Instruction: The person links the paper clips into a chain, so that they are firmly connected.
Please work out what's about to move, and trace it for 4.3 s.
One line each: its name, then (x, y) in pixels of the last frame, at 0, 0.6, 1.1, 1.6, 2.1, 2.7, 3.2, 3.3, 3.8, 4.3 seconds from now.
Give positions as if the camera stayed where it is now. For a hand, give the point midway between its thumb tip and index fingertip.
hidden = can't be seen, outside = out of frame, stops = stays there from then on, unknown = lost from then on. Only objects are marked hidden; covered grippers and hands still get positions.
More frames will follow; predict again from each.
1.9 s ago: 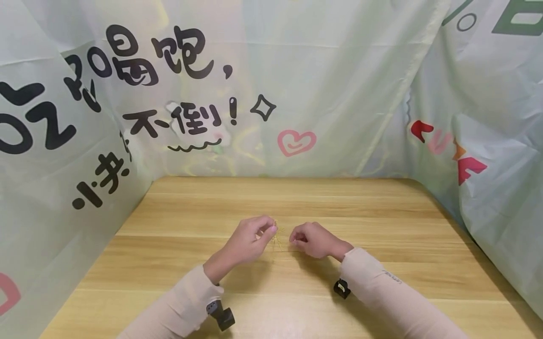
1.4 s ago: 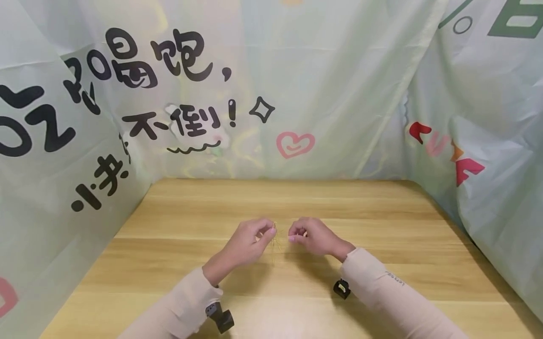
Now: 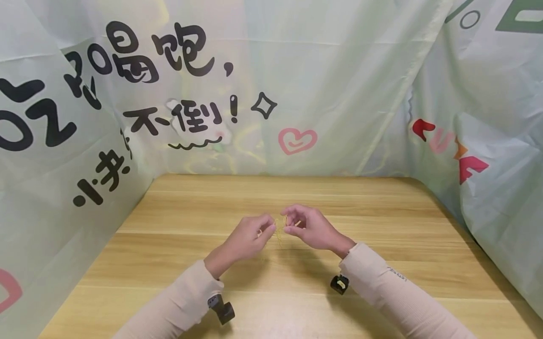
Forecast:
yellow paper clip: (284, 222) (283, 222) (282, 222) (282, 223) (282, 225) (286, 220) (282, 219) (282, 219) (276, 218) (272, 220)

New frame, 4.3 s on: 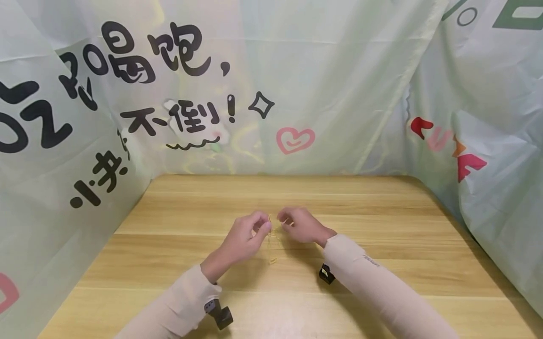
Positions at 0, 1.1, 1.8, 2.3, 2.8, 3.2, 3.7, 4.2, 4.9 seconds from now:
yellow paper clip chain: (270, 242) (271, 244) (269, 245) (267, 245) (267, 246) (267, 247) (267, 250) (268, 249) (281, 247)
yellow paper clip: hidden (289, 235) (289, 231) (290, 227) (287, 225) (283, 223) (279, 223) (283, 224) (280, 221)
left hand: (274, 227) (277, 228) (275, 229) (276, 231) (276, 231) (277, 233) (278, 235) (278, 234) (284, 231)
right hand: (284, 223) (300, 238) (293, 232) (292, 228) (288, 225) (285, 224) (283, 226) (287, 224) (280, 217)

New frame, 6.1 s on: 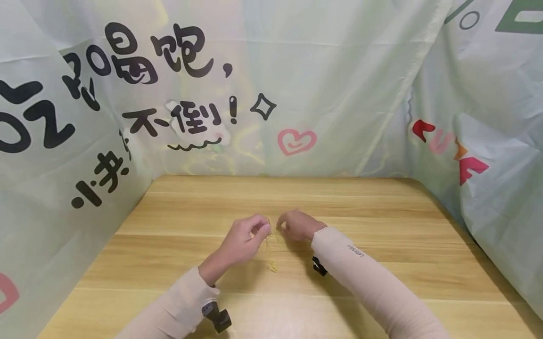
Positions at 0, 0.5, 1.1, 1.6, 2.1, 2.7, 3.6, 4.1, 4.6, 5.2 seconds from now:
yellow paper clip: hidden hidden (289, 235) (286, 231) (286, 228) (284, 228) (281, 222) (283, 217) (282, 215) (279, 220)
right hand: (284, 231) (298, 237) (295, 236) (293, 234) (291, 228) (289, 233) (285, 223) (288, 214) (286, 212) (282, 218)

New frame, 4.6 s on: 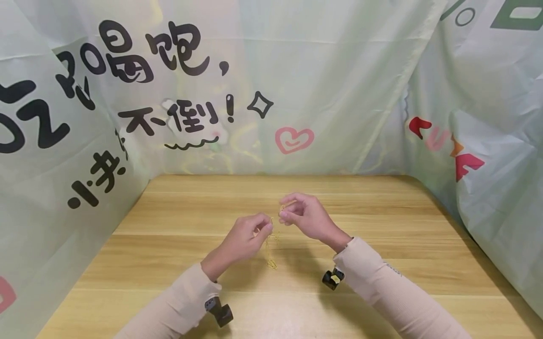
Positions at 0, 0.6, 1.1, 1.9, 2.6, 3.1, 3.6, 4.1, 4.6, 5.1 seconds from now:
yellow paper clip: (280, 213) (277, 218) (279, 218) (271, 215) (269, 221) (270, 222) (269, 222) hidden hidden hidden
yellow paper clip: hidden hidden hidden hidden hidden (280, 236) (280, 234) (283, 226) stops
right hand: (284, 210) (280, 217) (284, 214) (274, 211) (279, 233) (290, 239) (286, 234) (284, 224) stops

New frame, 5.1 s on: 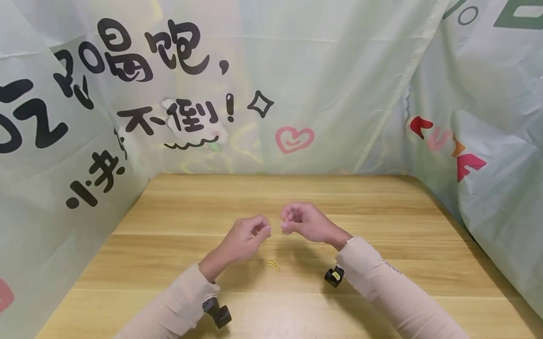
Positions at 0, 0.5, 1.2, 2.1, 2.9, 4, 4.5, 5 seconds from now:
right hand: (286, 225) (287, 224) (287, 217) (283, 215) stops

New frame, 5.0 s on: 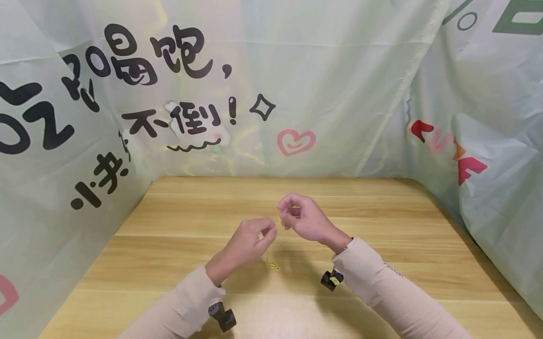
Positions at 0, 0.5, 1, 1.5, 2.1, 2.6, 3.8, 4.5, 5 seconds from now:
right hand: (284, 214) (285, 215) (287, 217) (287, 219) (286, 219) (288, 215) (284, 214) (287, 254) (294, 245)

